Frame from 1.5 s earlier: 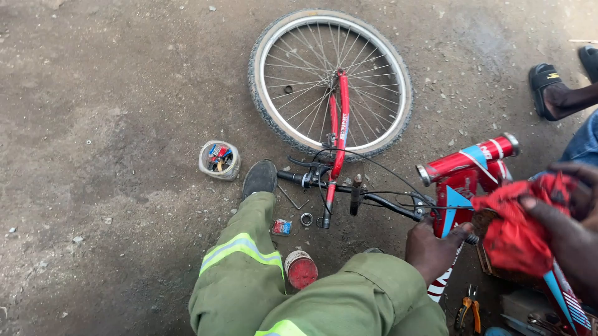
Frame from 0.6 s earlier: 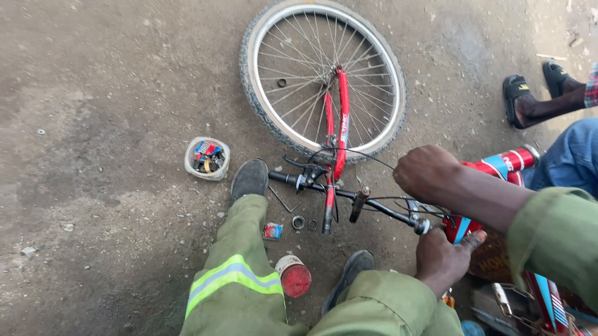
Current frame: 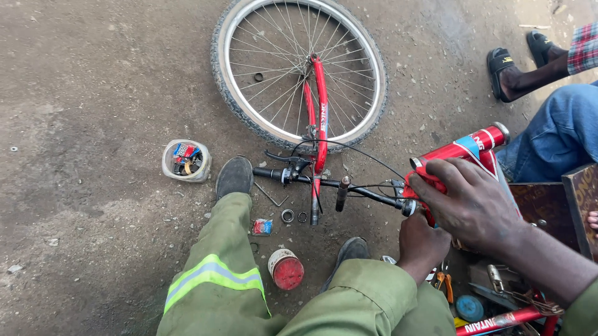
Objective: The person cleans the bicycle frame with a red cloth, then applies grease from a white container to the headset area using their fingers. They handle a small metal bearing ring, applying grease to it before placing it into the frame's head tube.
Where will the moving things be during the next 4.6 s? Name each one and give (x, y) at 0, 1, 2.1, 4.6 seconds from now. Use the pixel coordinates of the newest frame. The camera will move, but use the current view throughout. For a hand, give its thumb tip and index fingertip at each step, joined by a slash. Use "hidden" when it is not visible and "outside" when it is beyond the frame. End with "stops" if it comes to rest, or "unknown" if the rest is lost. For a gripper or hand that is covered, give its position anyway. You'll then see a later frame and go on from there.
red cloth: (420, 187) (459, 181) (453, 140) hidden
red and blue bicycle frame: (467, 168) (477, 184) (476, 193) (374, 251)
left hand: (440, 234)/(437, 228) (434, 220)/(429, 224) (461, 213)/(441, 225) (380, 209)/(356, 216)
right hand: (424, 198)/(411, 179) (396, 182)/(398, 160) (407, 184)/(415, 179) unknown

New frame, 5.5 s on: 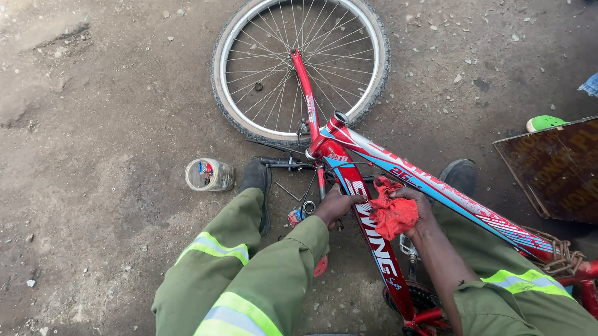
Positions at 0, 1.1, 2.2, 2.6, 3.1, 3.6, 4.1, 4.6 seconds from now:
red cloth: (392, 211) (347, 287) (348, 281) stops
red and blue bicycle frame: (374, 219) (366, 164) stops
white grease container: (314, 254) (314, 254) (382, 194) (360, 203) (355, 194) (297, 160) (321, 177) (341, 187)
round red lid: (320, 266) (320, 266) (415, 202) (394, 216) (386, 200) (345, 248) (321, 250) (321, 250)
left hand: (370, 203)/(352, 193) (265, 97)/(272, 95) (378, 189)/(367, 145) (373, 151)/(389, 165) (355, 154)/(363, 152) (272, 120)/(298, 121) (304, 136)/(321, 129) (329, 146)/(344, 132)
right hand: (384, 199)/(383, 182) (337, 266)/(344, 251) (407, 180)/(387, 167) (386, 228)/(389, 179) (376, 211)/(386, 162) (343, 266)/(340, 209) (328, 225)/(330, 181) (327, 224)/(331, 216)

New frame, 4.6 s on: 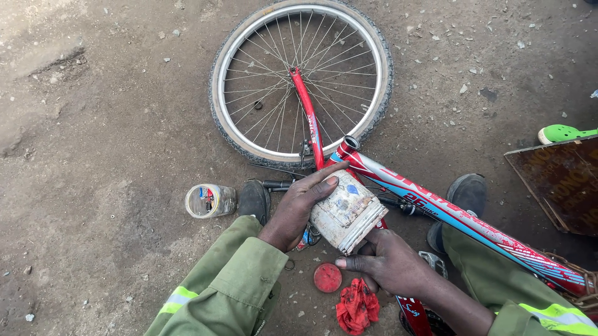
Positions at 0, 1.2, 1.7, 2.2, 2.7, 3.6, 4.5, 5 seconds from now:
white grease container: (347, 211) (307, 141) (313, 134) (312, 136) (313, 137) (314, 136) (344, 163) (345, 163)
left hand: (335, 182)/(350, 163) (266, 108)/(282, 111) (270, 95)/(288, 100) (271, 100)/(288, 103) (271, 101)/(287, 103) (269, 103)/(285, 106) (318, 117)/(331, 108) (322, 121)/(329, 109)
right hand: (336, 263)/(339, 250) (384, 126)/(368, 136) (384, 128)/(368, 143) (378, 127)/(363, 139) (376, 126)/(359, 142) (373, 119)/(358, 137) (362, 204)/(369, 170) (349, 207)/(346, 188)

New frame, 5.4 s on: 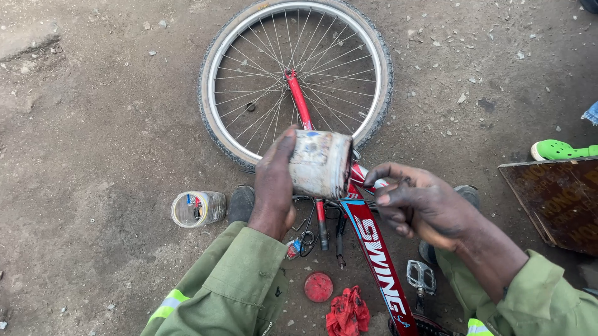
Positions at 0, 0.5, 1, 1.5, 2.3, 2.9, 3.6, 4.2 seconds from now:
white grease container: (320, 164) (299, 153) (299, 149) (302, 148) (299, 145) stops
left hand: (293, 134)/(299, 127) (265, 126)/(272, 127) (266, 123)/(273, 124) (268, 124)/(276, 125) (263, 121)/(272, 123) (262, 121)/(271, 122) stops
right hand: (378, 200)/(365, 183) (383, 171)/(366, 150) (382, 172)/(362, 155) (379, 174)/(362, 155) (379, 166)/(366, 147) (367, 176)/(354, 153) (361, 174)/(355, 151) (368, 162)/(350, 146)

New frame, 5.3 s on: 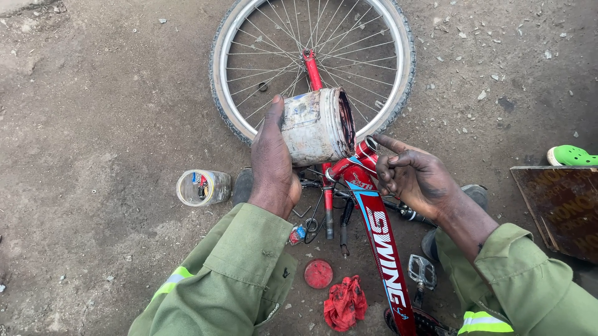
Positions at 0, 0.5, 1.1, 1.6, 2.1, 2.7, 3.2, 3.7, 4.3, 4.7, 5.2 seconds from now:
white grease container: (318, 127) (318, 128) (321, 131) (328, 134) (354, 167) (352, 165) (317, 133) (318, 132) (315, 130) (304, 131) (309, 132)
left hand: (281, 98)/(288, 99) (282, 102)/(285, 100) (285, 102)/(292, 102) (294, 105)/(307, 106) (335, 118)/(347, 117) (336, 120)/(341, 118) (287, 102)/(292, 104) (287, 99)/(293, 101) (281, 98)/(288, 101) (269, 100)/(286, 104) (273, 99)/(288, 106)
right hand: (389, 163)/(371, 139) (388, 174)/(380, 145) (381, 176)/(375, 148) (396, 168)/(389, 139) (384, 213)/(378, 178) (372, 218)/(355, 200) (402, 166)/(384, 136) (407, 172)/(378, 139) (413, 164)/(375, 141) (419, 159)/(375, 140) (406, 163)/(370, 140)

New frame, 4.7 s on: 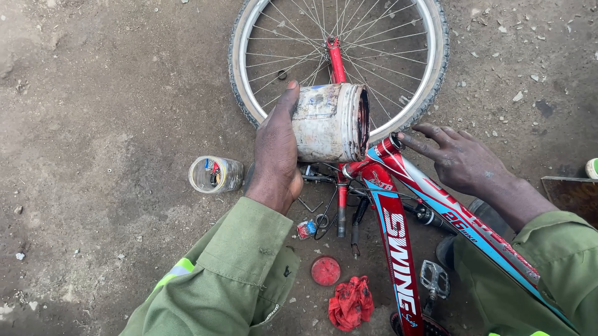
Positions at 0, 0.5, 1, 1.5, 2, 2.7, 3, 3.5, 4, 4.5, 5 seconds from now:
left hand: (295, 87)/(311, 93) (299, 86)/(314, 95) (305, 88)/(317, 95) (306, 90)/(314, 92) (309, 91)/(314, 91) (307, 91)/(311, 92) (305, 91)/(310, 92) (304, 91)/(308, 90) (301, 92)/(304, 95) (300, 97)/(307, 101) (303, 98)/(311, 101)
right hand: (447, 162)/(400, 137) (432, 165)/(395, 138) (437, 164)/(398, 136) (435, 169)/(406, 145) (425, 178)/(399, 140) (436, 172)/(400, 145) (436, 173)/(400, 142) (443, 163)/(405, 141) (428, 158)/(402, 140) (418, 156)/(399, 135) (400, 151)/(394, 127)

